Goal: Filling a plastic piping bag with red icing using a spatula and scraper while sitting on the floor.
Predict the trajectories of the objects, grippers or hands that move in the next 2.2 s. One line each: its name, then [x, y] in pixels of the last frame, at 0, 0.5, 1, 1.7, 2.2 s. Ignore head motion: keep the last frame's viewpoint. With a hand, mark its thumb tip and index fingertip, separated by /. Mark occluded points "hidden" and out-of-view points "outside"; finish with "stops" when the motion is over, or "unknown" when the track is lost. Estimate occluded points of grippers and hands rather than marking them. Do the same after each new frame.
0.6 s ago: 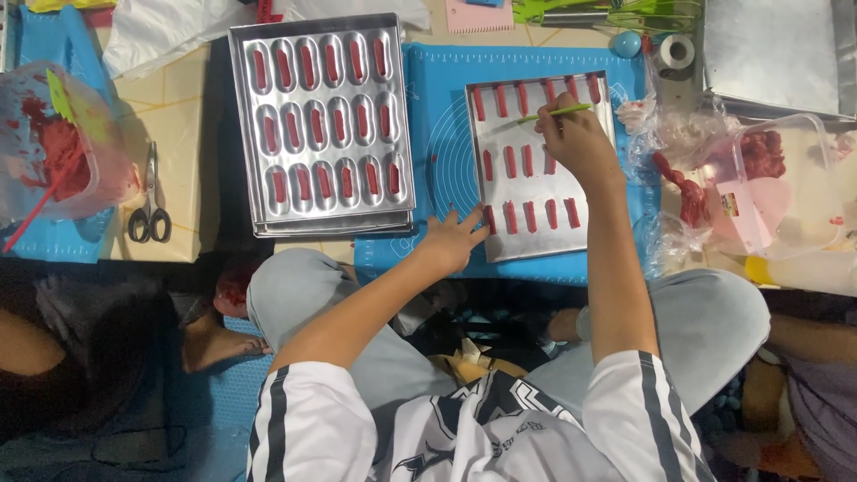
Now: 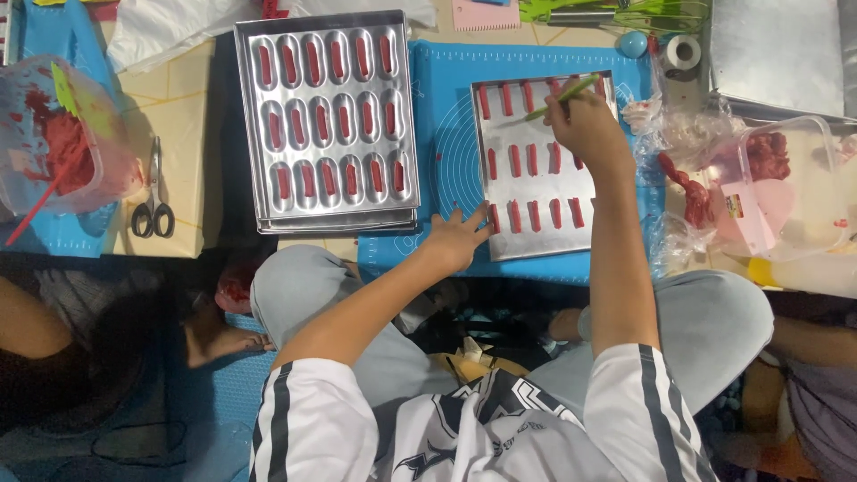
small knife with green handle: [549, 106] [547, 100] [580, 116] [586, 105] [584, 101]
right hand: [553, 101]/[552, 119] [549, 95]/[550, 113] [585, 112]/[584, 118] [590, 103]/[587, 108] [588, 97]/[584, 107]

